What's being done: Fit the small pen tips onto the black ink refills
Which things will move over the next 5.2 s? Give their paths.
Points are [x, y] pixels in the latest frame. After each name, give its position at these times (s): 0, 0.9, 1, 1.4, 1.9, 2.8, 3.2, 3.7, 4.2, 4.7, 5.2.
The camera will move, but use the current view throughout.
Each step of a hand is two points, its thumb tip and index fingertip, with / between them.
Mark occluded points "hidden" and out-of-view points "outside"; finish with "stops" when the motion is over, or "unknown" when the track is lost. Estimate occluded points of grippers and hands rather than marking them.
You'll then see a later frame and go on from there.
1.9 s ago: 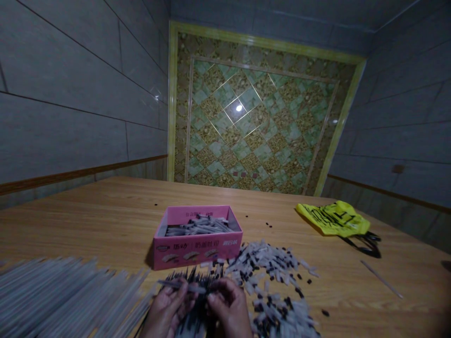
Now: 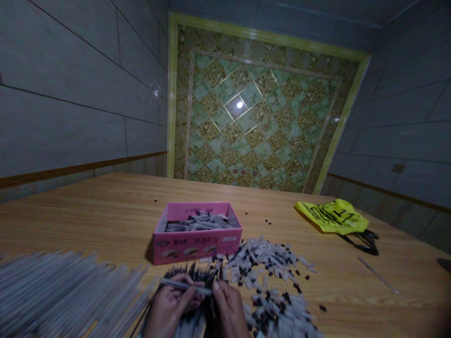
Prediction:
translucent pen barrel: [187, 286] [182, 283] [183, 283] [184, 283] [184, 277] [194, 274] [194, 275] [199, 281] [205, 286] [204, 289] [202, 291]
translucent pen cap with black end: hidden hidden hidden hidden hidden hidden hidden [231, 265] [227, 268] [224, 275] [220, 281]
left hand: [199, 286]/[191, 284] [193, 283]/[187, 280] [193, 283]/[187, 280] [194, 283]/[188, 279] [188, 278]/[192, 276] [191, 280]/[194, 277] [193, 280]/[194, 277] [196, 285]/[200, 280] [198, 290]/[205, 285] [201, 289]/[206, 296] [199, 290]/[200, 304]
right hand: [215, 285]/[212, 306] [212, 289]/[210, 297] [210, 290]/[210, 296] [212, 287]/[212, 308] [235, 268]/[233, 270] [236, 282]/[228, 281] [229, 282]/[226, 284] [232, 266]/[232, 257] [230, 269]/[230, 270] [227, 276]/[225, 266] [225, 279]/[220, 282]

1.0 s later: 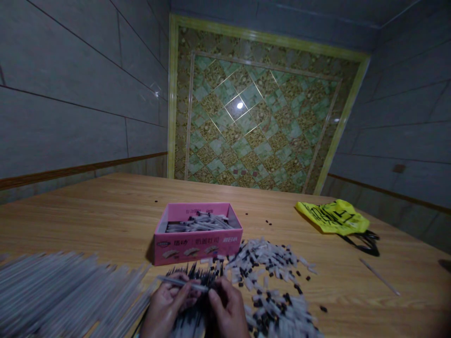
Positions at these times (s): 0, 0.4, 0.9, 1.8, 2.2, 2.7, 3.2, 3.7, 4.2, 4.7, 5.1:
translucent pen barrel: [183, 284] [185, 284] [185, 278] [194, 275] [194, 276] [200, 282] [205, 287] [205, 290] [203, 292] [200, 290] [217, 255]
translucent pen cap with black end: hidden hidden hidden hidden hidden [231, 266] [228, 269] [224, 276] [221, 282] [218, 284] [232, 261]
left hand: [194, 284]/[188, 280] [195, 284]/[188, 280] [189, 279]/[192, 277] [192, 281]/[195, 278] [194, 281]/[195, 278] [197, 286]/[201, 281] [199, 291]/[205, 286] [202, 290]/[206, 297] [199, 291]/[201, 305] [194, 286]/[198, 292] [142, 305]/[140, 302]
right hand: [211, 291]/[210, 297] [212, 288]/[213, 309] [236, 269]/[233, 271] [236, 283]/[229, 282] [229, 283]/[227, 285] [232, 267]/[233, 258] [230, 270]/[230, 271] [227, 277]/[226, 267] [226, 279]/[220, 283] [226, 273]/[226, 289] [239, 260]/[239, 256]

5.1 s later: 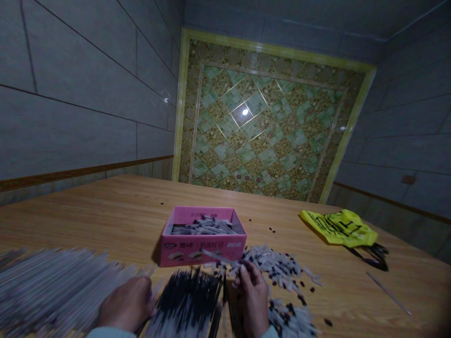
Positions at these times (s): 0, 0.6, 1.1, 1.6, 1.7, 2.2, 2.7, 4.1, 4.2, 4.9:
translucent pen barrel: hidden hidden [192, 293] [187, 278] [184, 276] [184, 279] [188, 275] [193, 277] [193, 277] [201, 285]
black ink refill: hidden hidden hidden [229, 284] [229, 280] [222, 282] [224, 273] hidden hidden hidden
left hand: [149, 304]/[147, 301] [142, 299]/[145, 302] [187, 275]/[184, 280] [182, 280]/[182, 274] [181, 280]/[180, 274] [181, 277]/[180, 272] [191, 281]/[198, 270] [194, 285]/[202, 273] [195, 286]/[202, 274] [197, 292]/[207, 281]
right hand: [243, 266]/[243, 262] [231, 245]/[230, 239] [229, 318]/[232, 307] [240, 298]/[241, 299] [246, 291]/[242, 292] [245, 292]/[240, 298] [252, 278]/[249, 284] [251, 294]/[242, 295] [250, 295]/[240, 294] [227, 286]/[224, 276]

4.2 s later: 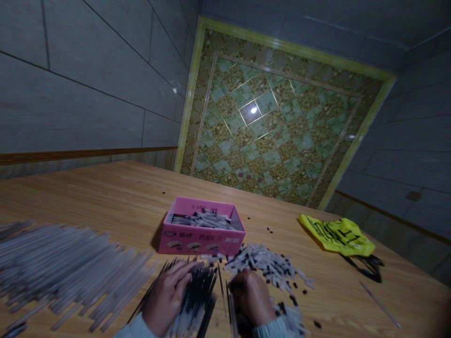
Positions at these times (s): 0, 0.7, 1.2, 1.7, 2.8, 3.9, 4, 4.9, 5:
translucent pen barrel: [190, 266] [198, 274] [199, 279] [200, 282] [199, 284] [200, 287] [199, 283] [181, 269] [180, 268]
left hand: [191, 274]/[200, 264] [193, 280]/[203, 271] [193, 285]/[204, 276] [191, 286]/[206, 279] [186, 291]/[206, 281] [191, 290]/[208, 281] [190, 288]/[207, 278] [183, 263]/[182, 257] [183, 264]/[182, 259]
right hand: [243, 290]/[233, 288] [223, 278]/[221, 268] [221, 281]/[220, 273] [216, 283]/[216, 275] [219, 278]/[216, 297] [217, 279]/[216, 291] [226, 272]/[224, 288] unknown

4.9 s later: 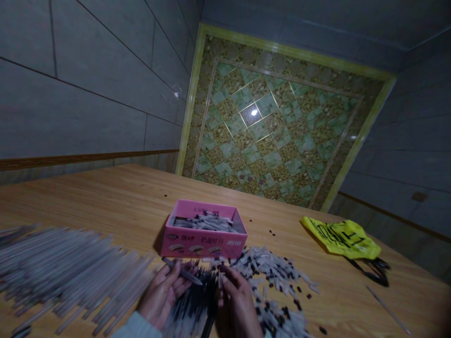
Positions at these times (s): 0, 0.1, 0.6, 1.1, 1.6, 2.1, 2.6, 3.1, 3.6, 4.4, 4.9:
translucent pen barrel: [183, 272] [183, 272] [184, 272] [183, 272] [182, 273] [181, 272] [181, 272] [184, 274] [189, 279] [190, 278] [226, 226]
translucent pen cap with black end: hidden [215, 284] [212, 285] [216, 282] [217, 280] [219, 288] [216, 286] [210, 287] [209, 290] [210, 288] [239, 231]
left hand: [185, 267]/[184, 261] [185, 267]/[185, 263] [187, 267]/[184, 265] [187, 267]/[184, 265] [186, 266]/[184, 265] [185, 267]/[183, 265] [186, 266]/[184, 264] [189, 269]/[185, 268] [192, 273]/[184, 272] [192, 270]/[187, 272] [164, 268]/[167, 267]

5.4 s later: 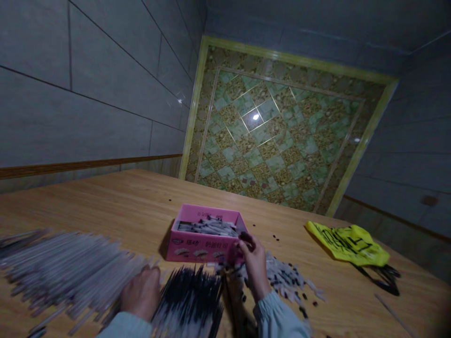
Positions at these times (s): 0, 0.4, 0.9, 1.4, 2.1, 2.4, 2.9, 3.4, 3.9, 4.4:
translucent pen barrel: hidden hidden hidden [174, 263] [185, 279] [181, 281] [184, 284] [187, 287] [191, 288] [198, 294]
black ink refill: hidden hidden hidden hidden hidden hidden hidden [236, 289] [233, 284] [222, 290]
left hand: [154, 281]/[157, 281] [154, 281]/[160, 285] [155, 286]/[159, 287] [180, 265]/[181, 260] [179, 281]/[179, 271] [175, 281]/[178, 272] [179, 285]/[180, 276] [183, 288]/[184, 280] [187, 290]/[187, 282] [195, 295]/[192, 289]
right hand: [240, 241]/[241, 232] [236, 293]/[231, 287] [222, 337]/[210, 321] outside [207, 333]/[205, 329] [216, 316]/[211, 315] unknown

